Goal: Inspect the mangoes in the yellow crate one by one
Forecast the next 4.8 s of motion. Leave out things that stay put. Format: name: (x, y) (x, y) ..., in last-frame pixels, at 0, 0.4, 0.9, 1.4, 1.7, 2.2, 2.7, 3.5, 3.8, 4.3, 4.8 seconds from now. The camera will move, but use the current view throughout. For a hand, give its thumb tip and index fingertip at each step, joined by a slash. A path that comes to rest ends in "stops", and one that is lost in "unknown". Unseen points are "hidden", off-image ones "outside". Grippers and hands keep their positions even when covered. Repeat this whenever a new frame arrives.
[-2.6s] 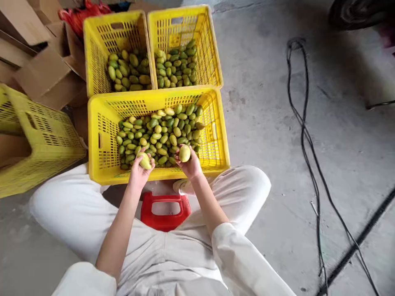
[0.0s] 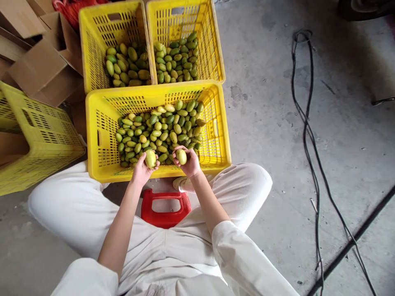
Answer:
large yellow-green mango: (151, 159) (148, 163) (145, 164) (145, 158) (142, 162) (142, 153) (141, 153) (139, 160) (142, 157) (142, 163) (137, 156)
left hand: (148, 150)/(152, 152) (150, 154)/(150, 153) (151, 155)/(146, 154) (144, 152)/(145, 151) (142, 152)/(140, 151) (139, 149)/(142, 148) (137, 149)/(137, 153) (131, 149)/(141, 154) (140, 150)/(141, 152) (147, 153)/(144, 156) (130, 147)/(138, 149)
right hand: (183, 149)/(178, 150) (175, 151)/(180, 150) (178, 146)/(176, 148) (185, 141)/(180, 146) (181, 145)/(179, 144) (185, 141)/(180, 145) (185, 149)/(183, 142) (182, 143)/(181, 149) (181, 146)/(180, 144) (178, 144)/(172, 151) (190, 140)/(183, 144)

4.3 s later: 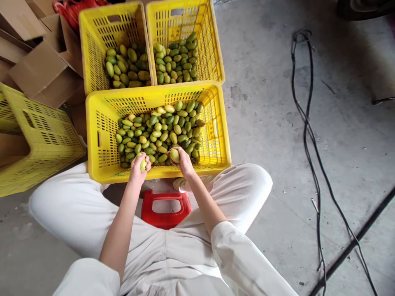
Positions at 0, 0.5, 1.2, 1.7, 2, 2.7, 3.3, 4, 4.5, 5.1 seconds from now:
large yellow-green mango: (143, 164) (137, 156) (143, 154) (134, 156) (138, 155) (134, 154) (135, 155) (130, 158) (135, 154) (126, 153)
small pale green mango: (175, 155) (183, 152) (189, 149) (188, 150) (186, 149) (187, 146) (181, 149) (183, 148) (187, 149) (184, 149)
left hand: (147, 153)/(144, 157) (131, 148)/(138, 149) (143, 153)/(142, 149) (144, 154)/(138, 151) (133, 152)/(138, 147) (127, 150)/(131, 147) (128, 150)/(134, 151) (127, 149)/(130, 154) (130, 148)/(133, 150) (130, 151)/(123, 150)
right hand: (178, 145)/(172, 151) (190, 141)/(183, 145) (192, 141)/(190, 142) (191, 139)/(185, 149) (192, 139)/(185, 140) (190, 141)/(188, 143) (184, 146)/(182, 142) (186, 146)/(184, 138) (190, 142)/(185, 141) (186, 144)/(185, 144)

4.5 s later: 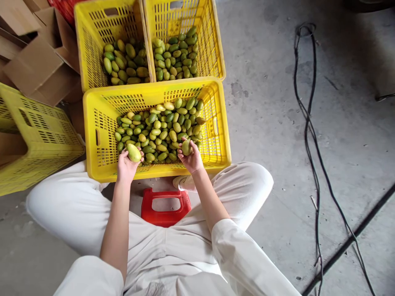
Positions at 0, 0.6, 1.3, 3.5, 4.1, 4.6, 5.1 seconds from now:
large yellow-green mango: (134, 153) (124, 151) (141, 158) (150, 157) (151, 159) (151, 158) (149, 161)
small pale green mango: (186, 147) (183, 147) (182, 147) (180, 153) stops
left hand: (128, 147)/(131, 148) (128, 150)/(121, 149) (140, 152)/(137, 150) (152, 153)/(150, 154) (149, 152)/(151, 153) (159, 158)/(154, 153) (154, 156)/(148, 155)
right hand: (189, 140)/(184, 139) (185, 142)/(185, 142) (182, 146)/(181, 140) (180, 144)/(179, 149) (177, 149)/(178, 144) (175, 149)/(174, 144) (170, 154)/(172, 147)

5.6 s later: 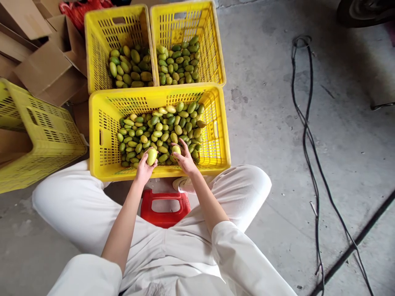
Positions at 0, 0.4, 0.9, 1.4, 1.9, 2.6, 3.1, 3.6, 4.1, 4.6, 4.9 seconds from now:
left hand: (149, 153)/(152, 150) (144, 151)/(148, 154) (147, 151)/(152, 154) (160, 160)/(155, 155) (148, 154)/(147, 154) (151, 154)/(148, 156) (148, 154)/(150, 153) (157, 157)/(153, 155) (146, 154)/(148, 153) (158, 157)/(153, 153) (156, 156)/(150, 152)
right hand: (174, 153)/(177, 141) (176, 148)/(176, 148) (176, 150)/(182, 149) (171, 151)/(178, 147) (170, 156)/(171, 148) (172, 151)/(175, 155) (170, 157)/(173, 146) (168, 154)/(168, 149) (169, 152)/(173, 153) (169, 156)/(172, 144) (168, 157)/(173, 149)

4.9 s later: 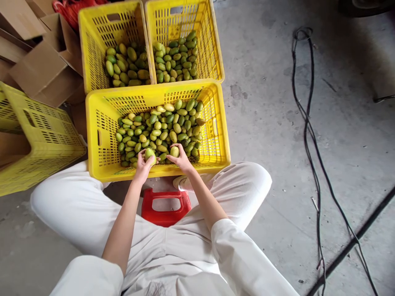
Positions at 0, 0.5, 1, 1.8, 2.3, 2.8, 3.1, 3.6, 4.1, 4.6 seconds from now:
large yellow-green mango: (149, 155) (138, 158) (138, 158) (145, 158) (139, 155) (120, 64) hidden hidden hidden hidden
small pale green mango: (175, 152) (172, 153) (175, 153) (184, 59) hidden hidden hidden hidden hidden hidden
left hand: (154, 155)/(148, 151) (140, 151)/(137, 153) (144, 156)/(137, 155) (149, 158)/(145, 155) (140, 152)/(140, 152) (112, 75)/(105, 72) (149, 127)/(151, 126) (156, 139)/(152, 134) (153, 148)/(150, 143) (152, 158)/(150, 148)
right hand: (166, 156)/(171, 147) (171, 152)/(170, 143) (173, 150)/(174, 146) (203, 72)/(180, 84) (185, 158)/(185, 162) (186, 157)/(186, 163) (187, 158)/(186, 163) (185, 158)/(185, 163) (185, 158)/(184, 161) (187, 130)/(184, 125)

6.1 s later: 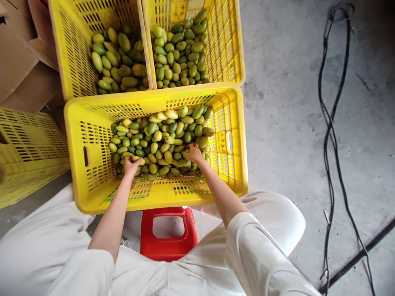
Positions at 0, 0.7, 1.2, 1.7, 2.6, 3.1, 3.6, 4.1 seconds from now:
yellow mango: (138, 160) (135, 175) (128, 187) (127, 195) (128, 196) (133, 191) (133, 190) (143, 188)
dark green mango: (188, 153) (188, 148) (196, 177) (188, 188) (191, 186) (184, 182) (187, 181) (184, 186)
left hand: (141, 157)/(134, 156) (130, 164)/(136, 166) (125, 185)/(128, 182) (131, 192)/(130, 185) (122, 189)/(126, 189) (127, 188)/(131, 182) (130, 188)/(128, 185) (145, 185)/(145, 182)
right hand: (182, 153)/(187, 147) (184, 142)/(188, 140) (199, 178)/(195, 170) (183, 186)/(183, 178) (184, 186)/(191, 178) (178, 183)/(180, 173) (184, 180)/(186, 173) (180, 181)/(183, 177)

